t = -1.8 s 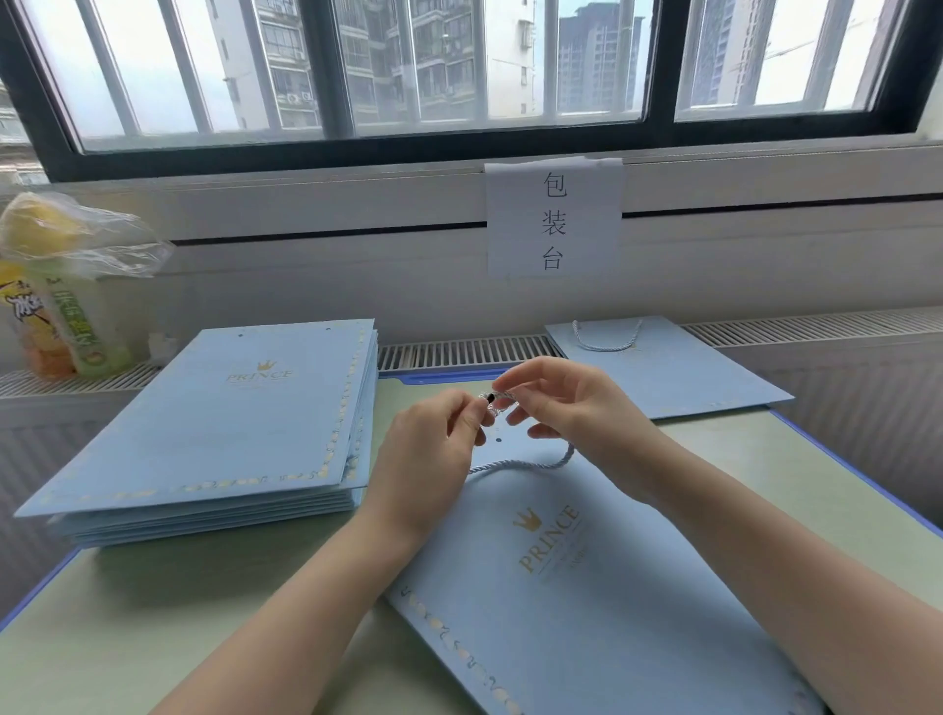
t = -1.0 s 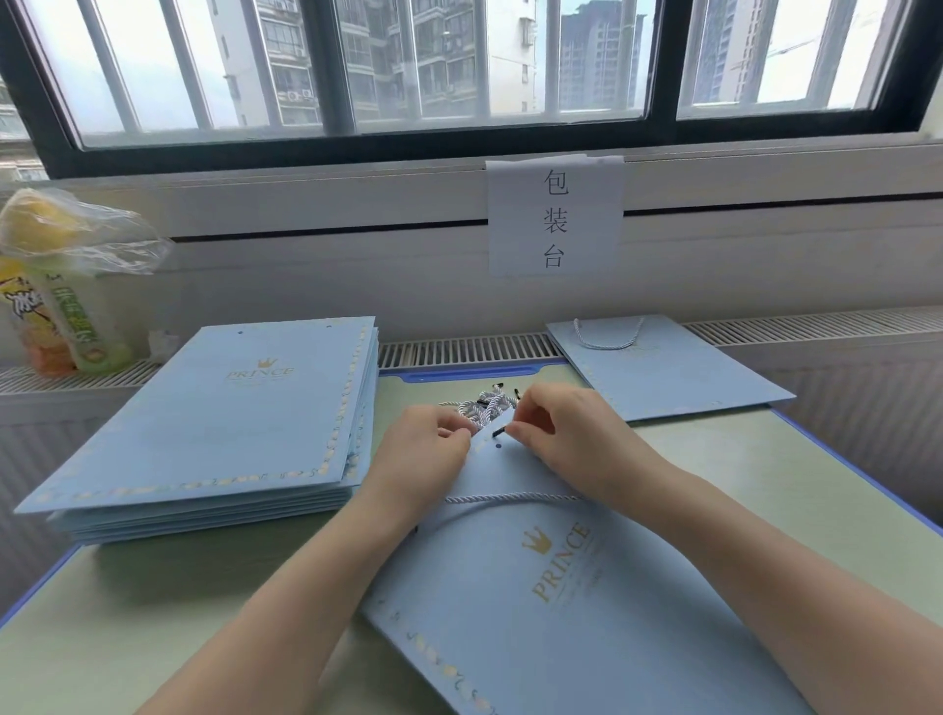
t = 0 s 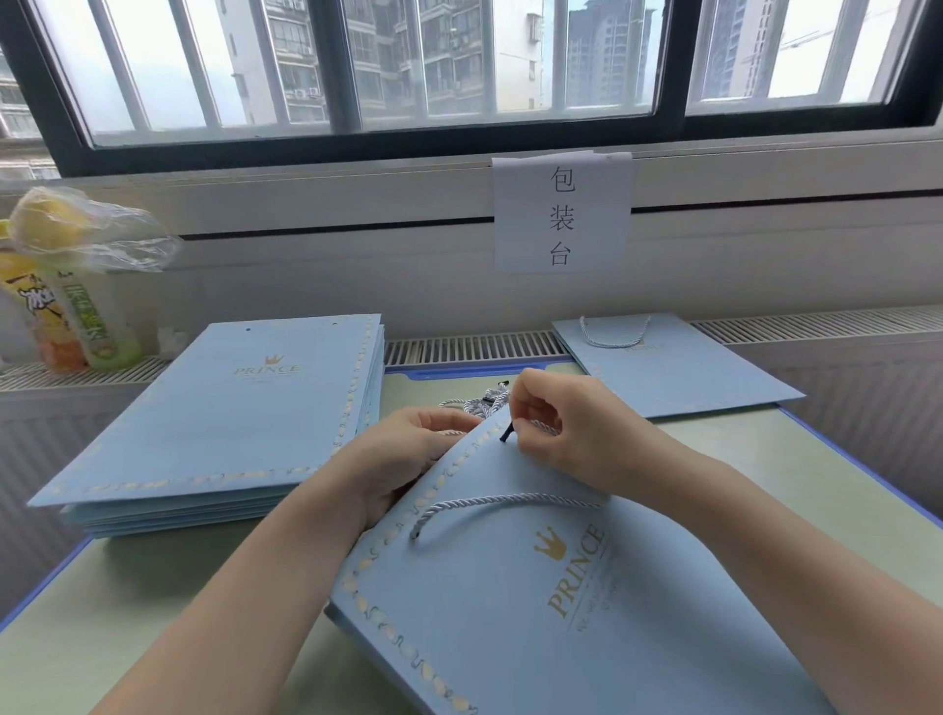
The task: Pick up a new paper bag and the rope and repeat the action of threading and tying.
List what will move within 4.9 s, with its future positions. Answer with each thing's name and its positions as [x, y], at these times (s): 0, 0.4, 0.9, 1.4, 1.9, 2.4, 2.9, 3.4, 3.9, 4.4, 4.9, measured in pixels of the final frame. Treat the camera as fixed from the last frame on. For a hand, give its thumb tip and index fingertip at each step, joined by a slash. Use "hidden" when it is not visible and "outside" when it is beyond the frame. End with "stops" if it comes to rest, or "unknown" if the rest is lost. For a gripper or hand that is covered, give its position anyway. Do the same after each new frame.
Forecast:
light blue paper bag: [582, 597] [580, 600] [579, 599] [610, 575] [666, 533] [598, 446] [529, 342] [630, 241] [523, 372] [465, 387] [502, 404]
twisted rope handle: [538, 498] [543, 509] [542, 499] [573, 471] [610, 432] [575, 375] [521, 305] hidden hidden hidden hidden
twisted rope handle: hidden hidden hidden hidden hidden hidden hidden hidden hidden [603, 434] [649, 305]
left hand: [482, 442]/[504, 438] [493, 465]/[521, 460] [467, 466]/[500, 463] [481, 408]/[487, 450] [493, 420]/[500, 436] [429, 366]/[438, 377] [415, 323]/[431, 333] [455, 374]/[471, 338] [437, 333]/[440, 328] [380, 338]/[382, 345] [412, 368]/[415, 359]
right hand: [515, 423]/[519, 424] [505, 433]/[504, 434] [496, 428]/[489, 437] [559, 363]/[545, 359] [634, 310]/[628, 302] [606, 333]/[578, 329] [516, 417]/[499, 341] [681, 248]/[692, 258] [617, 315]/[589, 323] [593, 437]/[593, 434] [682, 266]/[640, 289]

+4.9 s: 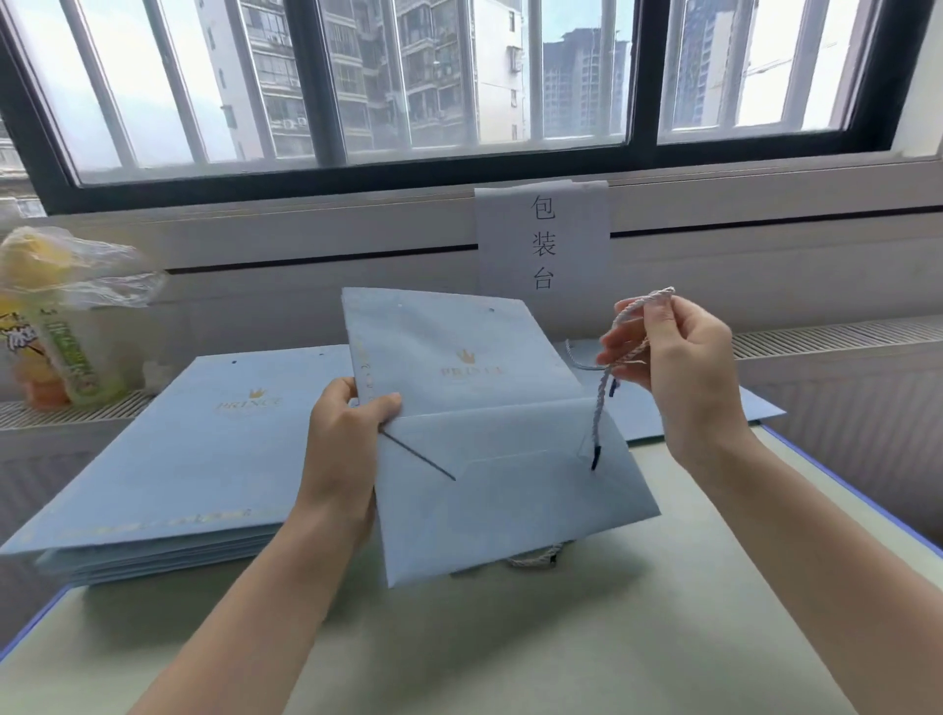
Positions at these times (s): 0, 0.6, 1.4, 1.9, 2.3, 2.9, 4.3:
light blue paper bag: [486, 435] [589, 511] [625, 581] [625, 581] [625, 581] [625, 581] [655, 596]
twisted rope handle: [626, 332] [581, 364] [515, 401] [581, 379] [524, 374] [488, 460] [496, 451]
left hand: [397, 400]/[401, 390] [447, 431]/[452, 426] [513, 439]/[519, 413] [474, 432]/[501, 447] [500, 453]/[514, 455] [482, 459]/[490, 392] [452, 452]/[481, 446]
right hand: [656, 294]/[617, 317] [595, 345]/[564, 348] [514, 395]/[481, 417] [589, 371]/[556, 376] [523, 366]/[494, 405] [485, 448]/[490, 460] [493, 443]/[499, 453]

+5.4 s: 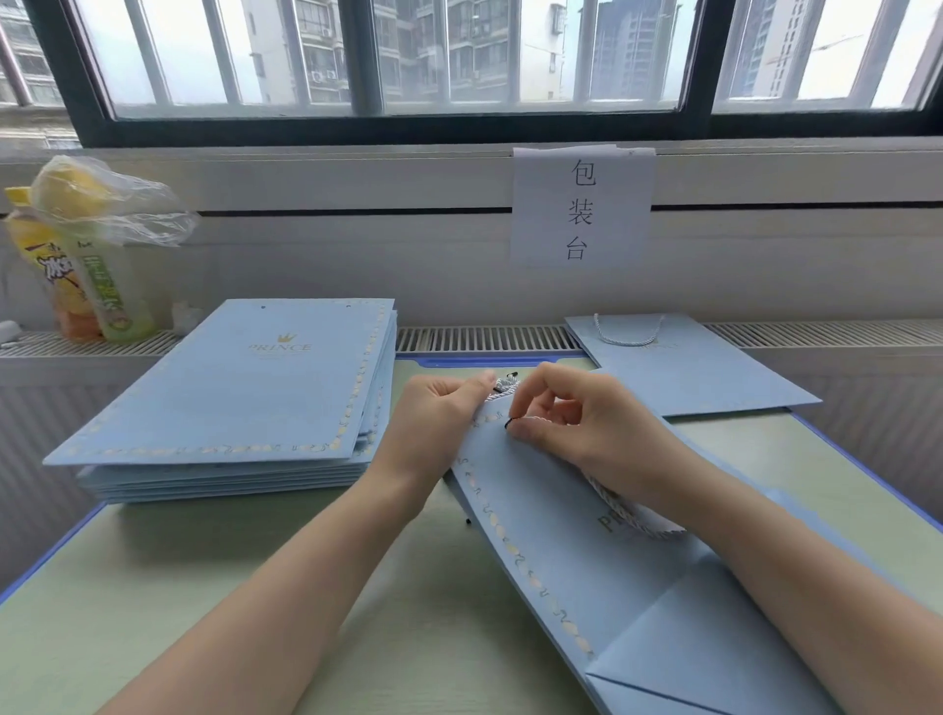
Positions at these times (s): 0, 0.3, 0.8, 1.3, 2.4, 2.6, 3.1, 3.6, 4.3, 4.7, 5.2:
light blue paper bag: [663, 575] [667, 576] [663, 577] [657, 584] [647, 592] [647, 592] [628, 595] [613, 604] [595, 603] stops
twisted rope handle: [619, 509] [607, 514] [609, 517] [578, 405] [547, 357] [568, 395] [555, 505] [540, 522] [536, 533] stops
left hand: [492, 366]/[472, 437] [490, 360]/[477, 437] [492, 366]/[454, 423] [501, 395]/[467, 434] [493, 368]/[501, 402] [510, 354]/[515, 405] [502, 430]/[511, 435] [489, 422]/[504, 433] [516, 458]/[544, 450] [511, 463]/[539, 456] [508, 459]/[532, 450]
right hand: [504, 424]/[514, 421] [504, 425]/[508, 425] [502, 436]/[499, 434] [548, 361]/[539, 364] [597, 354]/[604, 376] [615, 341]/[599, 379] [544, 406]/[564, 415] [524, 402]/[562, 420] [518, 396]/[527, 422] [517, 399]/[531, 438] [509, 414]/[529, 431]

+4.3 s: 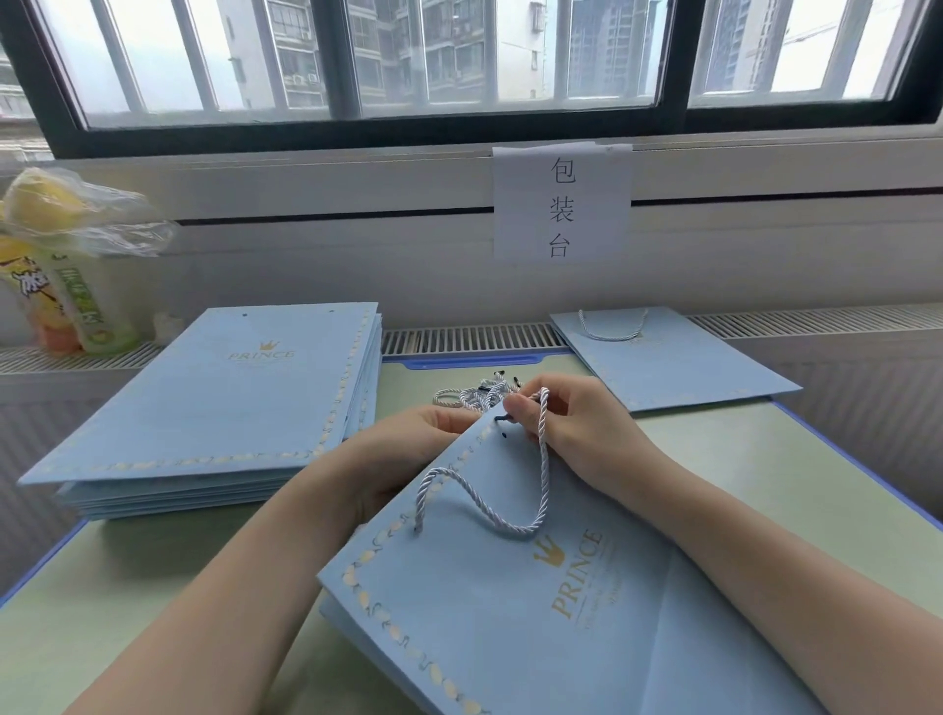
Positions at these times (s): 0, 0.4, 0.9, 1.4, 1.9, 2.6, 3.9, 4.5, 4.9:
light blue paper bag: [582, 597] [580, 596] [577, 596] [583, 595] [645, 534] [561, 403] [626, 254] [555, 508] [538, 549]
twisted rope handle: hidden hidden hidden hidden hidden hidden [599, 252] [570, 457] [597, 546]
twisted rope handle: [523, 531] [525, 530] [526, 536] [524, 509] [609, 362] [581, 310] hidden hidden hidden
left hand: [501, 457]/[529, 448] [497, 463]/[524, 454] [493, 458]/[517, 448] [459, 455]/[478, 456] [439, 334]/[484, 360] [398, 335]/[397, 337] [512, 387]/[533, 355] [429, 353]/[447, 360] [476, 364]/[484, 402]
right hand: [501, 395]/[510, 420] [500, 398]/[515, 436] [493, 413]/[514, 429] [503, 409]/[504, 413] [630, 291]/[625, 290] [590, 312]/[582, 329] [693, 238]/[690, 225] [625, 303]/[612, 312] [561, 360]/[609, 407]

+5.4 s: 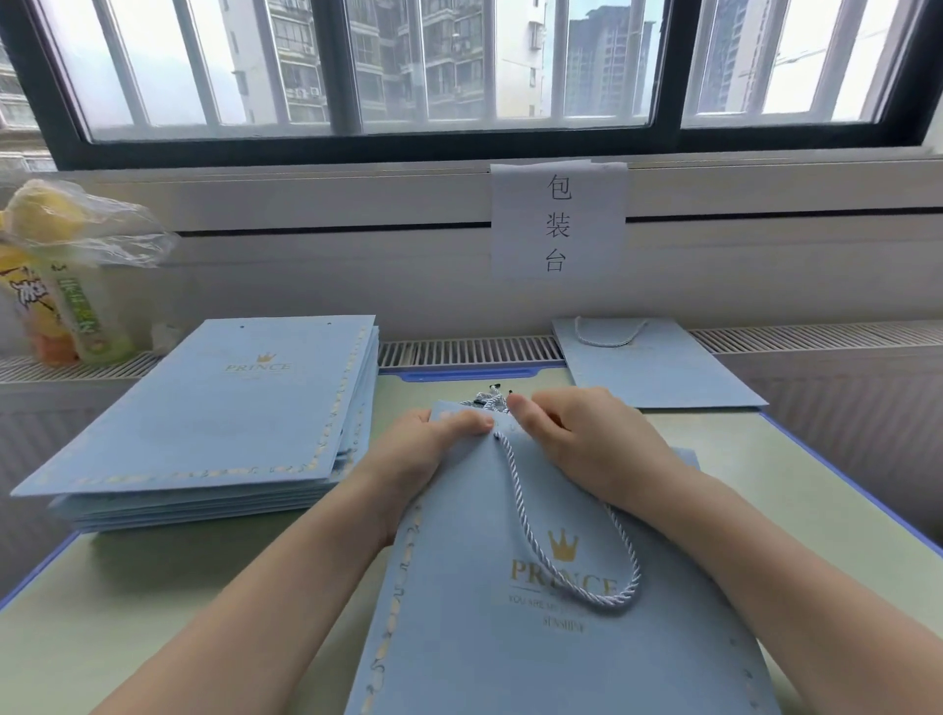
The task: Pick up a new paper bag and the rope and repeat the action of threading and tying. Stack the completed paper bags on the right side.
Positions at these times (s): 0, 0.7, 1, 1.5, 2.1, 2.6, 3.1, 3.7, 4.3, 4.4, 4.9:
light blue paper bag: [560, 590] [560, 556] [571, 536] [541, 455] [501, 362] [506, 326] [662, 357] [671, 320] [675, 273] [684, 289] [669, 347]
twisted rope handle: [604, 600] [586, 551] [574, 508] [501, 392] [481, 316] [480, 299] [642, 343] [655, 299] [653, 269] [653, 263] [650, 331]
twisted rope handle: hidden hidden hidden hidden hidden hidden hidden [600, 340] [600, 316] [611, 327] hidden
left hand: [495, 420]/[503, 438] [473, 376]/[488, 402] [450, 353]/[466, 385] [357, 302]/[380, 317] [437, 368]/[450, 357] [437, 363]/[450, 371] [479, 434]/[487, 419] [482, 436]/[497, 429] stops
right hand: [507, 393]/[559, 433] [599, 344]/[592, 398] [618, 320]/[584, 370] [622, 335]/[579, 358] [578, 416]/[572, 396] [568, 377]/[571, 383] [658, 395]/[657, 386] [695, 353]/[695, 354] [738, 312]/[731, 307] [729, 320]/[723, 316] [655, 369]/[648, 384]

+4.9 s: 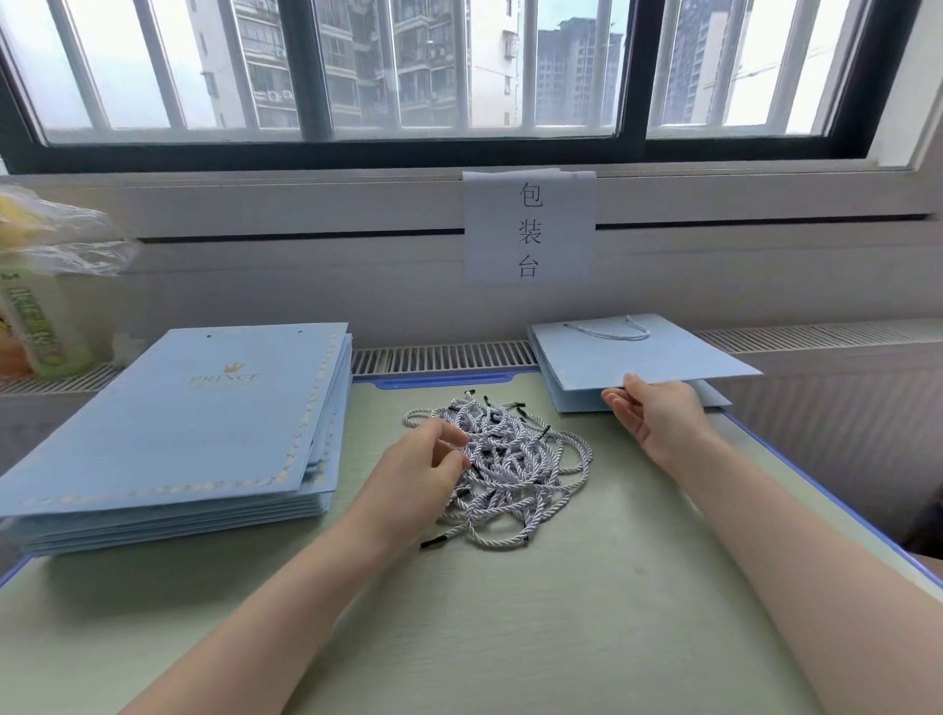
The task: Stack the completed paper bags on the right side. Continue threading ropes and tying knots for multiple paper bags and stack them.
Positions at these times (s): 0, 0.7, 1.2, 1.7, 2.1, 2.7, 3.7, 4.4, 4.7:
light blue paper bag: [637, 351] [618, 363] stops
light blue paper bag: [199, 414] [199, 414] [155, 418] [151, 426] [159, 424] [135, 424] [460, 414] [576, 548] [575, 577]
twisted rope handle: hidden hidden hidden [503, 468] [536, 404] [458, 451] hidden [571, 325] [518, 445]
left hand: [461, 444]/[475, 440] [452, 447]/[470, 440] [339, 375]/[338, 344] [296, 417]/[277, 430] [295, 425]/[321, 406] [289, 516]/[330, 427] [383, 353]/[341, 322] [417, 411]/[403, 395] [428, 420]/[440, 415]
right hand: [624, 373]/[617, 387] [621, 409]/[610, 407] [469, 454]/[469, 439] [498, 443]/[494, 448] [550, 348]/[532, 358] [449, 426]/[426, 436] [566, 352]/[546, 354] [583, 281]/[567, 263] [485, 384]/[478, 384]

